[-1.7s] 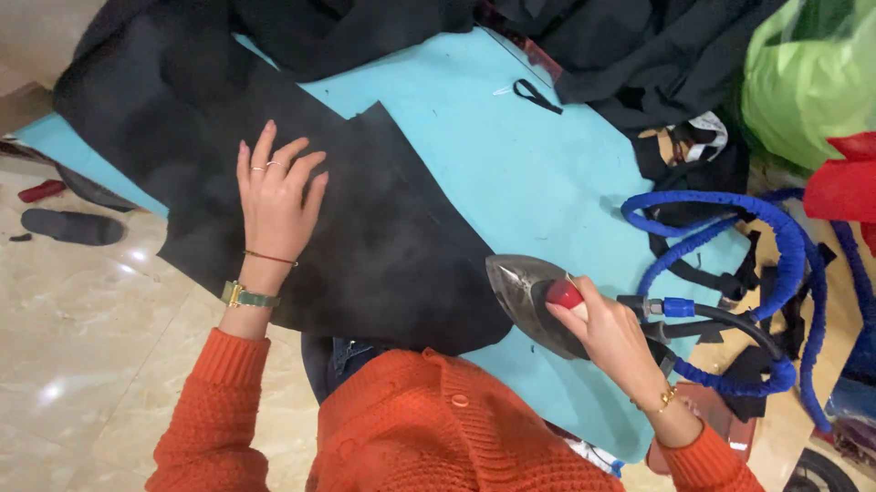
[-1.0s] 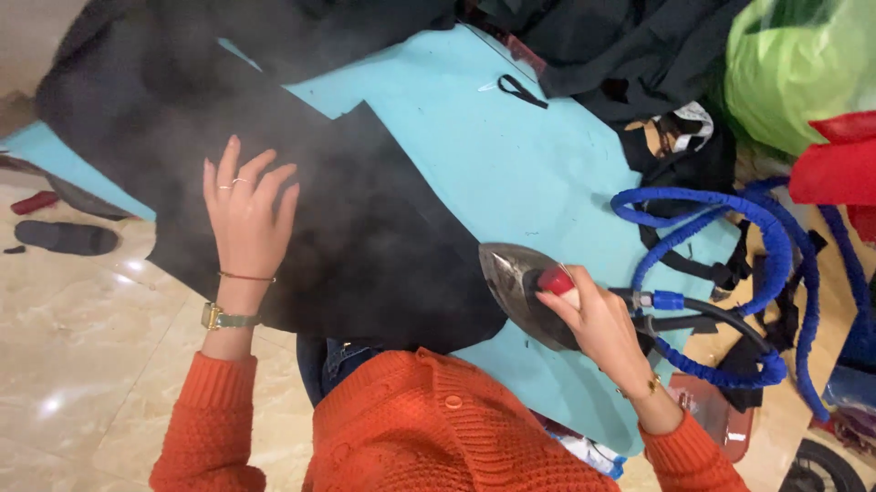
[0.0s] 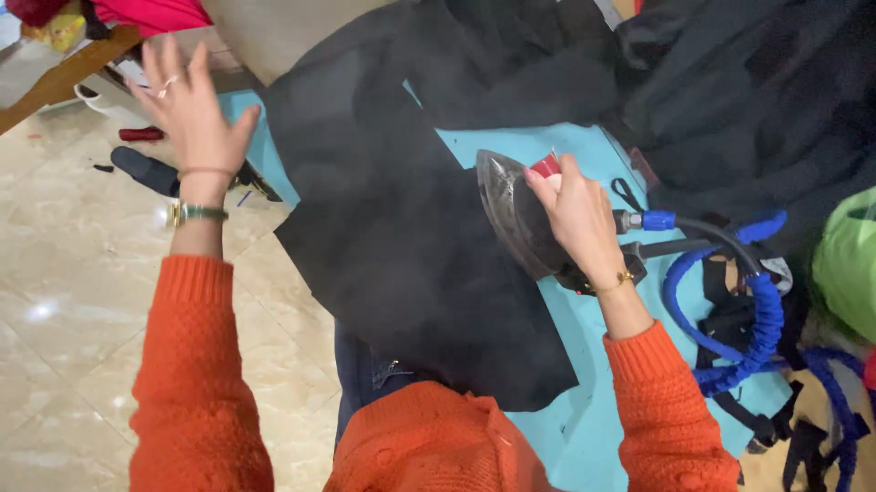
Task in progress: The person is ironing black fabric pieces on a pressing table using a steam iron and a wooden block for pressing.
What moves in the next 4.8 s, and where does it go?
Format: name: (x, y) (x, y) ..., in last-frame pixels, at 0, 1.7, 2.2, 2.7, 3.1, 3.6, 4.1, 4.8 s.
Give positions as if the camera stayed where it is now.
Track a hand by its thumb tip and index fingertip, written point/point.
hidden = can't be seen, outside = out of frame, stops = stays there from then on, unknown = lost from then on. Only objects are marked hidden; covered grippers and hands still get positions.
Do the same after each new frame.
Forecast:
steam iron with red handle: (541, 221) (618, 383) (664, 418) (674, 418) (691, 427) stops
wooden pressing block: hidden hidden hidden hidden (576, 379) (581, 269) (554, 226) (573, 305)
right hand: (528, 173)/(556, 172) (607, 370)/(624, 366) (673, 393)/(689, 381) (704, 386)/(720, 374) (503, 398)/(541, 334) (516, 293)/(556, 253) (517, 274)/(556, 229) (538, 342)/(578, 309)

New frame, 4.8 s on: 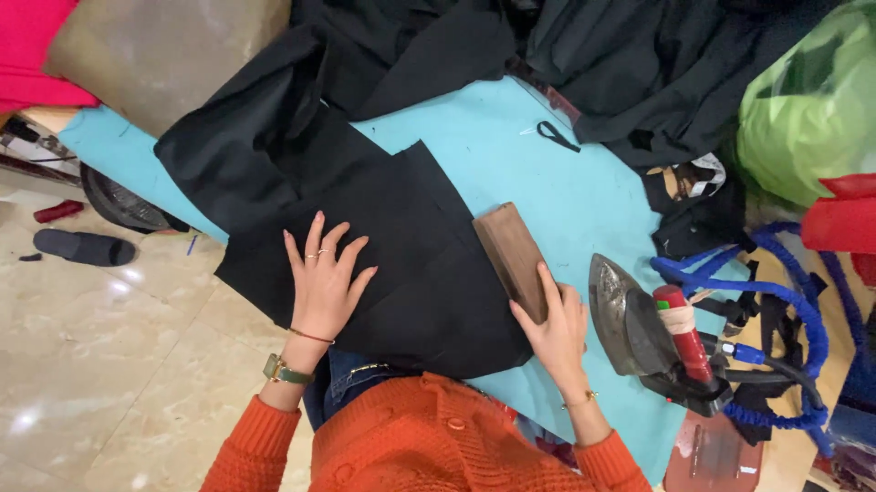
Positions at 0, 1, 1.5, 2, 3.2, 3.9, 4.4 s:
wooden pressing block: (520, 267) (594, 140) stops
black fabric garment piece: (359, 232) (373, 247) (415, 222) (415, 178) (369, 195) (384, 224) (402, 226)
left hand: (375, 267)/(365, 240) (289, 265)/(288, 259) (219, 149)/(212, 140) (138, 238)/(148, 217) (263, 328)/(265, 317) (348, 303)/(344, 291) (334, 196)/(308, 161)
right hand: (513, 304)/(541, 262) (427, 177)/(435, 165) (644, 110)/(649, 97) (621, 292)/(603, 272) (531, 309)/(535, 293) (541, 327)/(552, 304) (580, 232)/(589, 197)

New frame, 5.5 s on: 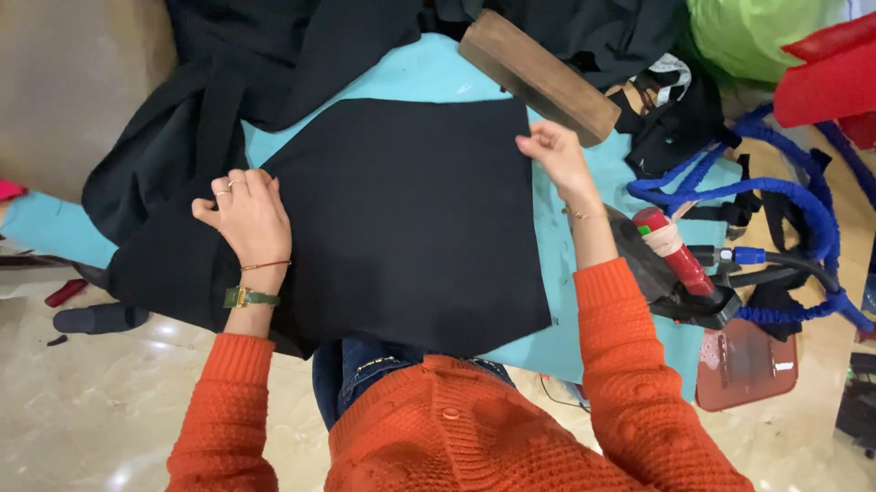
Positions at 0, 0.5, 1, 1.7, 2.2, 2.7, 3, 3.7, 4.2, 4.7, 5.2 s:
steam iron with red handle: (664, 267) (664, 267) (664, 267) (647, 264) (621, 248) (605, 273) (617, 283) (627, 252) (610, 267) (510, 276) (506, 284)
left hand: (276, 178)/(263, 186) (297, 128)/(288, 123) (379, 271)/(369, 224) (543, 343)/(554, 308) (545, 350)/(556, 319) (542, 360)/(552, 332) (536, 362)/(545, 337) (536, 365)/(546, 340) (537, 364)/(547, 340) (393, 314)/(382, 287) (361, 314)/(341, 289)
right hand: (517, 142)/(521, 130) (555, 133)/(558, 107) (530, 283)/(545, 239) (635, 238)/(652, 220) (604, 244)/(628, 229) (597, 274)/(617, 255) (608, 279)/(630, 259) (618, 250)/(640, 228) (597, 266)/(617, 243) (493, 283)/(514, 252) (494, 294)/(516, 261)

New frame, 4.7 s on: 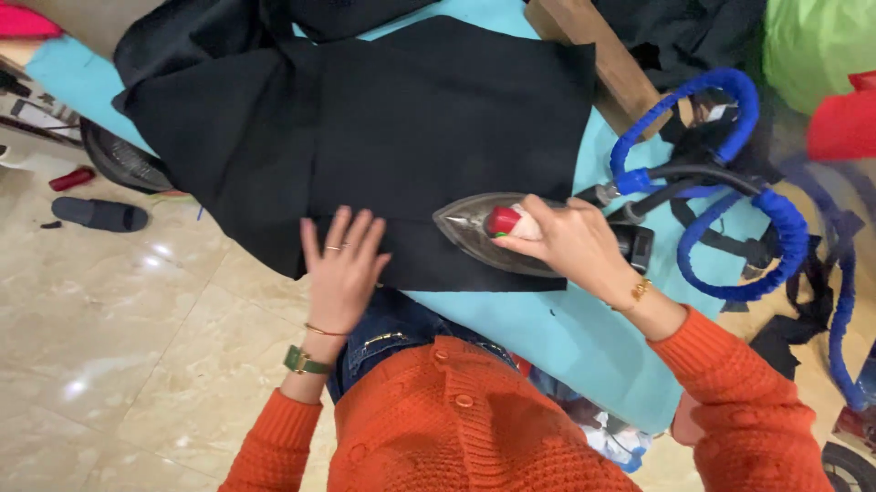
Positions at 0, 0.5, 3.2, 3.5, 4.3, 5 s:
steam iron with red handle: (520, 235) (514, 245) (681, 330) stops
black fabric garment piece: (383, 150) (383, 150) hidden (465, 17) (381, 121) (385, 121)
left hand: (390, 256)/(386, 224) (357, 246)/(344, 215) unknown

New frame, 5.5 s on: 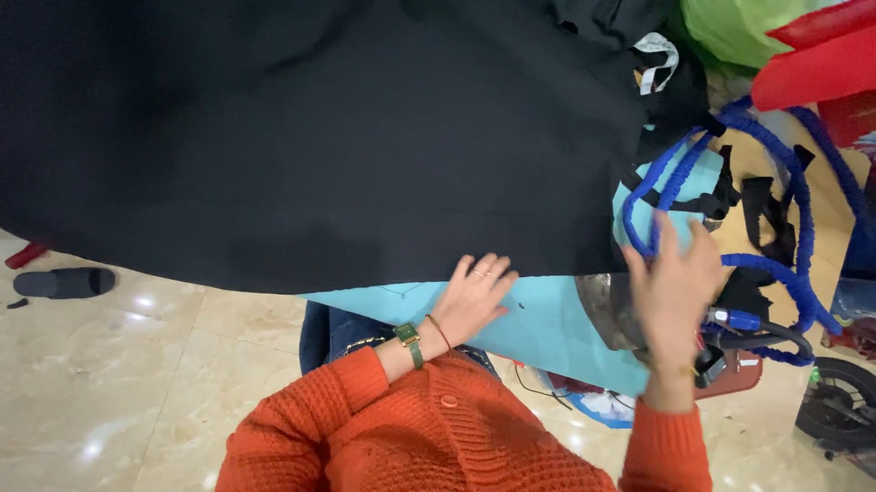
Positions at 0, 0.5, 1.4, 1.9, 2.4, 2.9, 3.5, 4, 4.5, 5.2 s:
steam iron with red handle: (641, 321) (649, 349) (420, 178) (446, 221) (280, 209) (342, 204) (264, 206) (391, 222) (603, 336) (612, 345)
left hand: (505, 313)/(513, 280) (470, 303)/(470, 267) (398, 315)/(384, 286) (392, 323)/(386, 294) (386, 323)/(378, 303) (340, 314)/(305, 287) (306, 295)/(263, 281) (309, 296)/(271, 280) (392, 255)/(362, 210) (422, 280)/(408, 234)
right hand: (622, 244)/(653, 212) (658, 328)/(652, 299) (412, 161)/(431, 133) (444, 216)/(459, 190) (255, 208)/(282, 172) (319, 200)/(340, 167) (220, 208)/(241, 167) (365, 226)/(386, 197) (625, 328)/(622, 319) (546, 207)/(546, 197)

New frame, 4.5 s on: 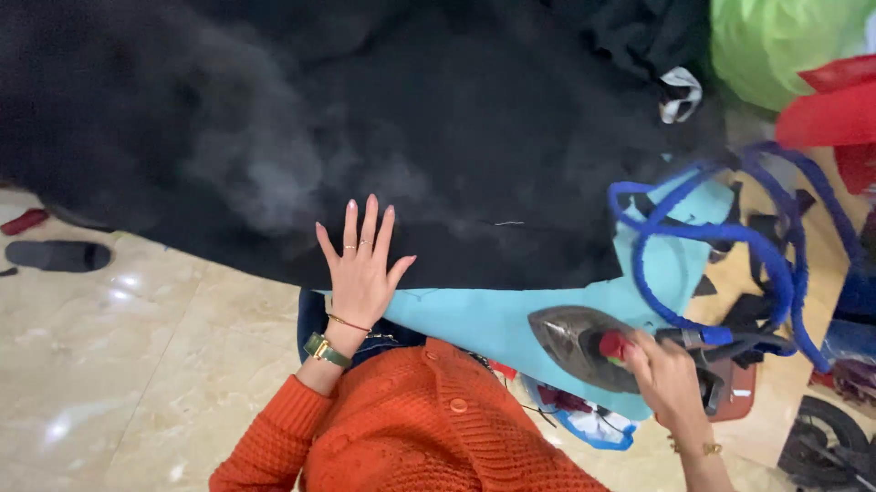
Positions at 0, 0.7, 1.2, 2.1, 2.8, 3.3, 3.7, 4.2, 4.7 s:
black fabric garment piece: (356, 144) (356, 144) (355, 141) (404, 163) stops
left hand: (416, 254)/(392, 207) (442, 282)/(433, 235) (325, 266)/(288, 230) (368, 272)/(332, 232) (363, 276)/(323, 236) (277, 223)/(238, 200) (442, 270)/(429, 234) (475, 312)/(477, 269) (493, 322)/(505, 298)
right hand: (634, 346)/(630, 338) (568, 222)/(568, 212) (626, 205)/(639, 183) (422, 182)/(399, 177) (406, 168)/(375, 134) (581, 306)/(570, 267) (626, 352)/(615, 316) (642, 373)/(633, 333) (627, 295)/(602, 289)

